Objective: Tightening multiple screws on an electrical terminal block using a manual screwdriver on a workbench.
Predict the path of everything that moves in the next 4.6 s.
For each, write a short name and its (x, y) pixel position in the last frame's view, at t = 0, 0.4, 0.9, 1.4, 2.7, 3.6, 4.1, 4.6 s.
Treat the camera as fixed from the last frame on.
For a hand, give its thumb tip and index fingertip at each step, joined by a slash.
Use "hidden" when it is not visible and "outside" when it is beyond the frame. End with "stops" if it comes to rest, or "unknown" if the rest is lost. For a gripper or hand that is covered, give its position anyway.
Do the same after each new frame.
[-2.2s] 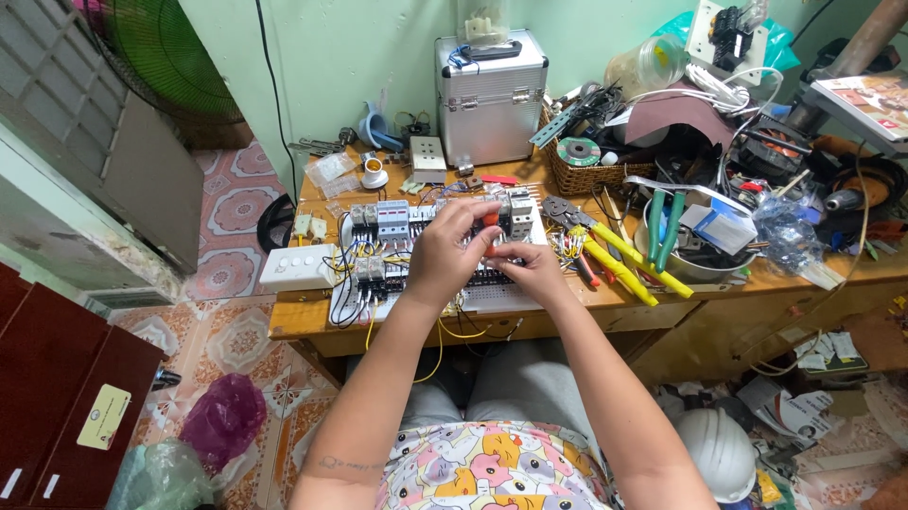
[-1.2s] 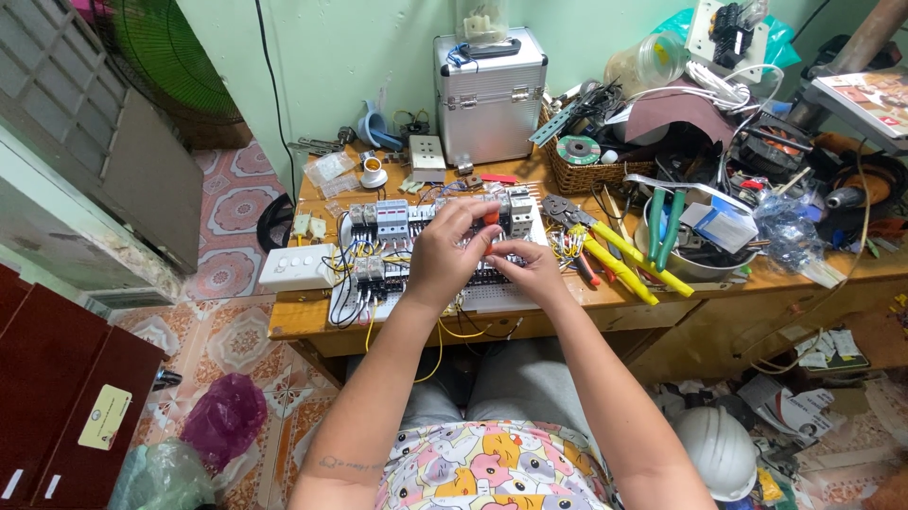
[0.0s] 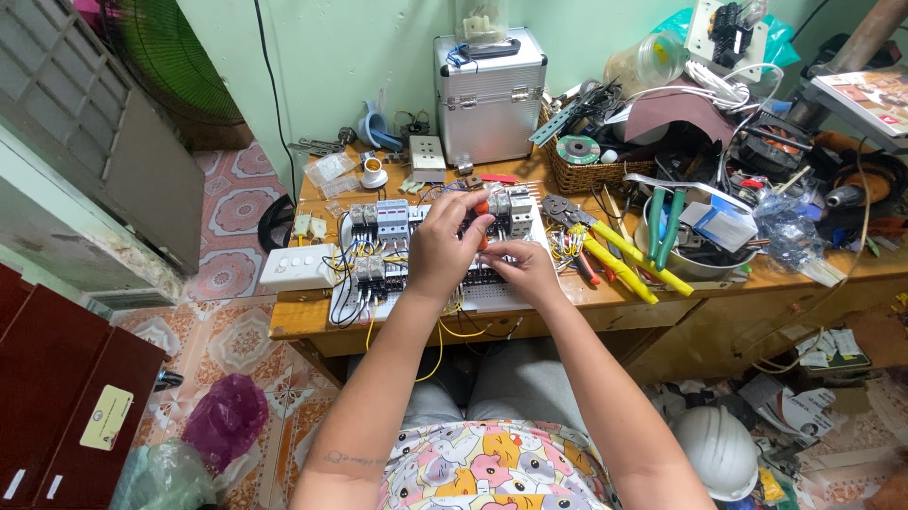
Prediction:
orange and blue screwdriver: (481, 220) (483, 215) (482, 222) (490, 232) (480, 236) (494, 240) (491, 242) (486, 240)
left hand: (490, 215)/(485, 192) (494, 211)/(488, 196) (496, 226)/(487, 209) (503, 236)/(505, 220) (492, 239)/(491, 217) (508, 244)/(509, 232) (494, 242)/(505, 237) (500, 241)/(505, 213)
right hand: (480, 259)/(478, 250) (478, 257)/(476, 250) (488, 261)/(483, 250) (484, 269)/(487, 260) (476, 247)/(481, 199) (484, 252)/(494, 241) (480, 259)/(484, 233) (476, 262)/(474, 231)

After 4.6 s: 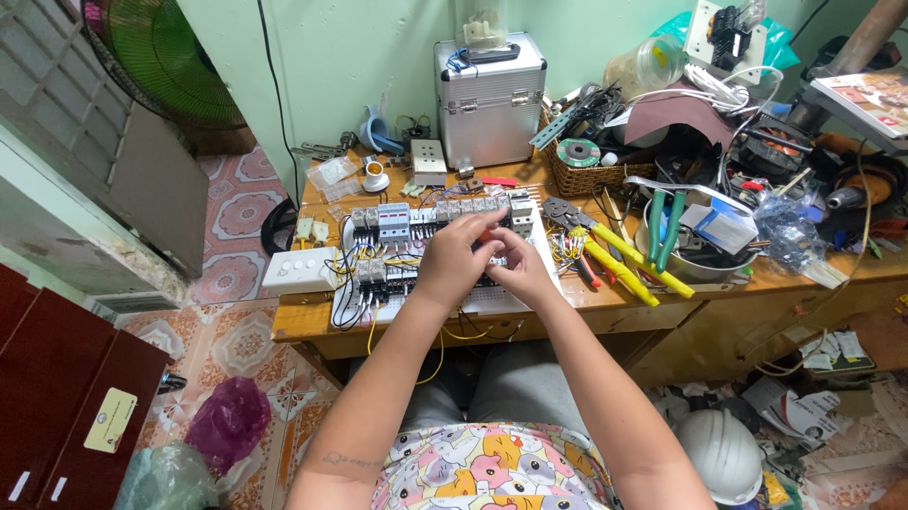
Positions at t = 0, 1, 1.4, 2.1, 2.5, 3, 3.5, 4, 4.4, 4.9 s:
left hand: (500, 244)/(505, 217) (489, 249)/(496, 198) (506, 245)/(490, 236) (503, 243)/(497, 205) (498, 240)/(493, 212) (494, 237)/(489, 219) (491, 238)/(489, 221) (493, 232)/(494, 218) (487, 237)/(495, 210) (501, 237)/(503, 214)
right hand: (476, 266)/(475, 235) (478, 263)/(476, 246) (475, 264)/(481, 242) (478, 259)/(475, 253) (481, 258)/(479, 259) (481, 258)/(478, 255) (478, 259)/(474, 254) (470, 260)/(478, 246) (467, 254)/(461, 233) (470, 253)/(479, 235)

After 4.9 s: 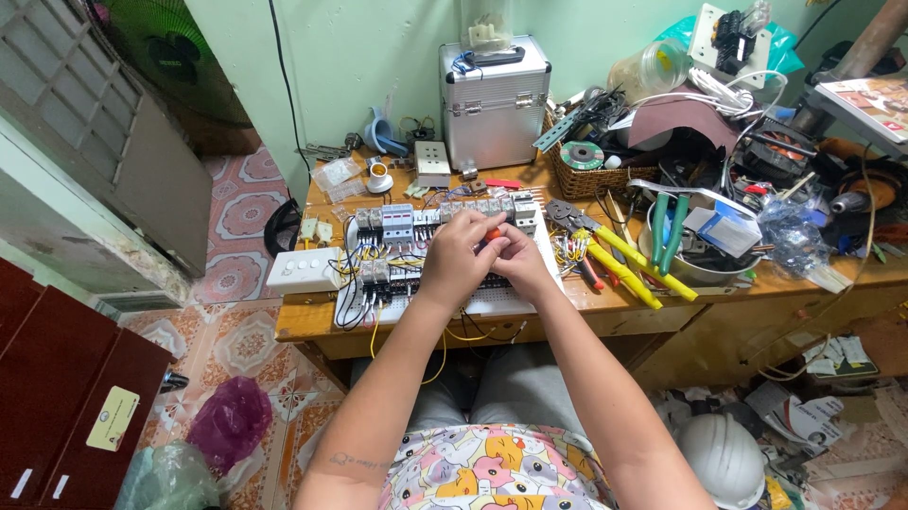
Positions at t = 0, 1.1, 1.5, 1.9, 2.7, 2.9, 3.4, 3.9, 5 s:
orange and blue screwdriver: (491, 237) (495, 242) (495, 242) (495, 243) (456, 286) (464, 345) (470, 355) (480, 376) (492, 390)
metal screwdriver shaft: hidden hidden hidden hidden (493, 278) (479, 314) (476, 335) (525, 307) (512, 367)
left hand: (505, 240)/(506, 216) (491, 238)/(508, 219) (502, 239)/(509, 225) (491, 236)/(510, 225) (442, 290)/(443, 279) (456, 336)/(475, 320) (473, 347)/(487, 346) (489, 362)/(500, 373) (506, 390)/(509, 383)
right hand: (473, 256)/(483, 237) (474, 261)/(473, 253) (469, 257)/(479, 245) (475, 265)/(474, 252) (490, 276)/(482, 268) (478, 317)/(469, 301) (482, 342)/(469, 335) (541, 280)/(532, 287) (543, 317)/(531, 326)

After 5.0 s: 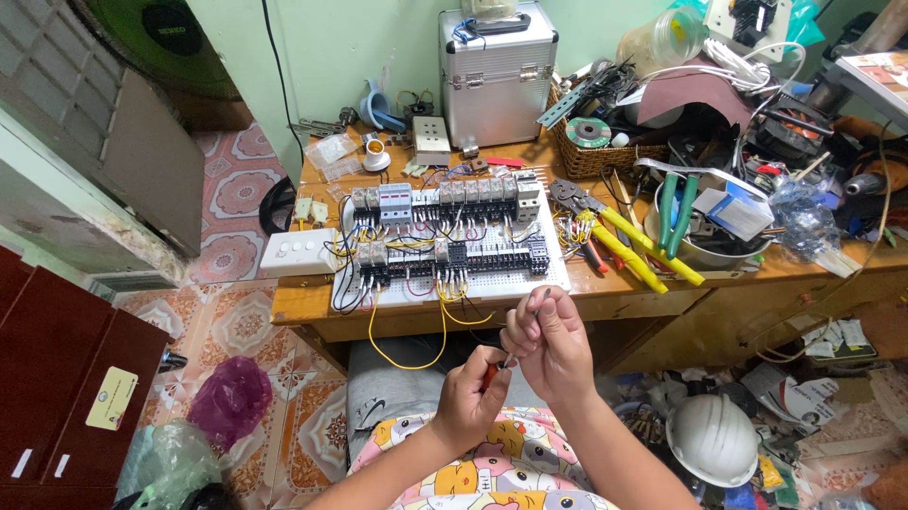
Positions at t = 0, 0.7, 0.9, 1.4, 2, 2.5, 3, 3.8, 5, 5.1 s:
orange and blue screwdriver: (491, 375) (493, 376) (495, 379) (491, 383) (491, 369) (493, 381) (445, 290) (462, 220) stops
metal screwdriver shaft: (512, 354) (520, 323) (511, 325) (508, 330) (505, 336) (506, 350) (494, 289) hidden hidden hidden
left hand: (505, 375)/(508, 368) (509, 376)/(503, 365) (511, 378)/(509, 371) (502, 379)/(500, 369) (510, 369)/(502, 347) (505, 384)/(500, 366) (459, 293)/(436, 276) (476, 222)/(475, 194) (475, 224)/(479, 198) (469, 225)/(481, 195)
right hand: (545, 303)/(532, 312) (526, 318)/(515, 329) (514, 321)/(506, 334) (503, 341)/(499, 350) (505, 344)/(487, 324) (504, 356)/(497, 372) (498, 291)/(496, 283) (475, 256)/(473, 249) stops

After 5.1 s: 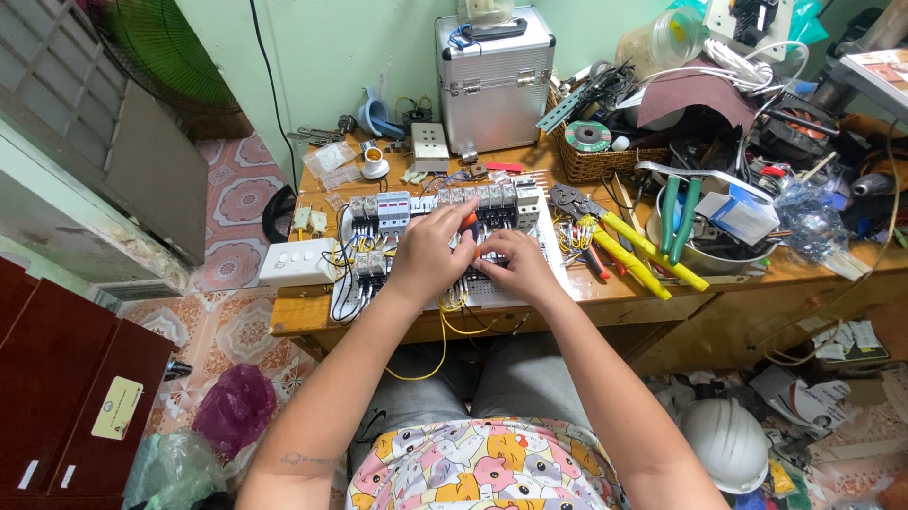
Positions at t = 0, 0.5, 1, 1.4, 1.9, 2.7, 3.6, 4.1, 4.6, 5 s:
orange and blue screwdriver: (467, 225) (473, 225) (470, 230) (470, 226) (476, 227) hidden (476, 232) (473, 223) (487, 224) (483, 230)
left hand: (469, 233)/(481, 202) (476, 233)/(487, 204) (482, 230)/(485, 219) (485, 225)/(481, 220) (476, 234)/(491, 219) (501, 213)/(501, 176) (471, 167)/(483, 162) (478, 224)/(481, 183) (504, 237)/(498, 210) (493, 231)/(497, 211)
right hand: (476, 261)/(472, 256) (473, 262)/(472, 242) (473, 250)/(481, 227) (466, 249)/(471, 220) (469, 248)/(472, 189) (502, 179)/(481, 158) (467, 238)/(474, 208) (456, 238)/(481, 192) (464, 241)/(469, 221) (466, 247)/(469, 230)

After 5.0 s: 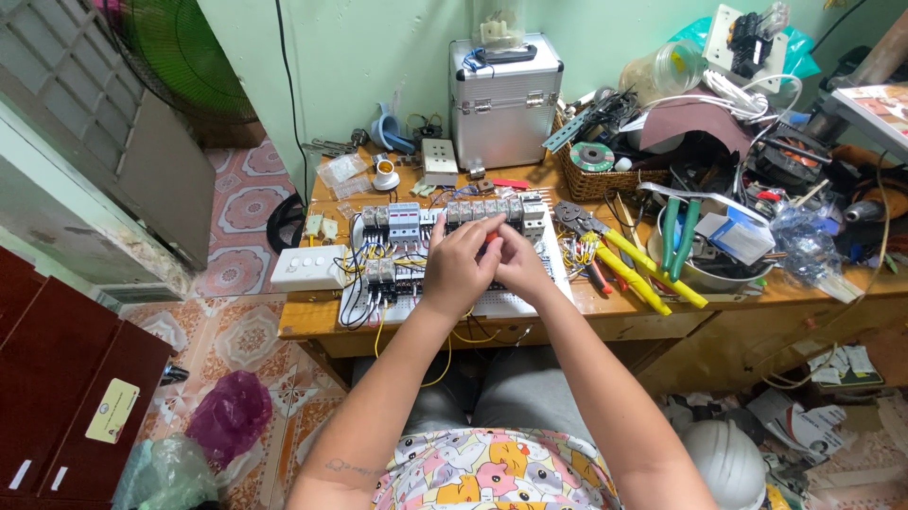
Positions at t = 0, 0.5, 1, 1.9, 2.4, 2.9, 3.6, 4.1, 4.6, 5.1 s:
left hand: (502, 242)/(506, 223) (506, 246)/(506, 223) (500, 245)/(504, 227) (506, 253)/(503, 233) (511, 247)/(501, 217) (484, 238)/(490, 196) (501, 256)/(494, 215) (500, 250)/(497, 211) (503, 248)/(500, 210) (497, 252)/(506, 203)
right hand: (473, 257)/(477, 241) (476, 253)/(482, 242) (482, 265)/(488, 257) (476, 269)/(481, 255) (479, 263)/(478, 247) (476, 264)/(476, 243) (488, 276)/(485, 268) stops

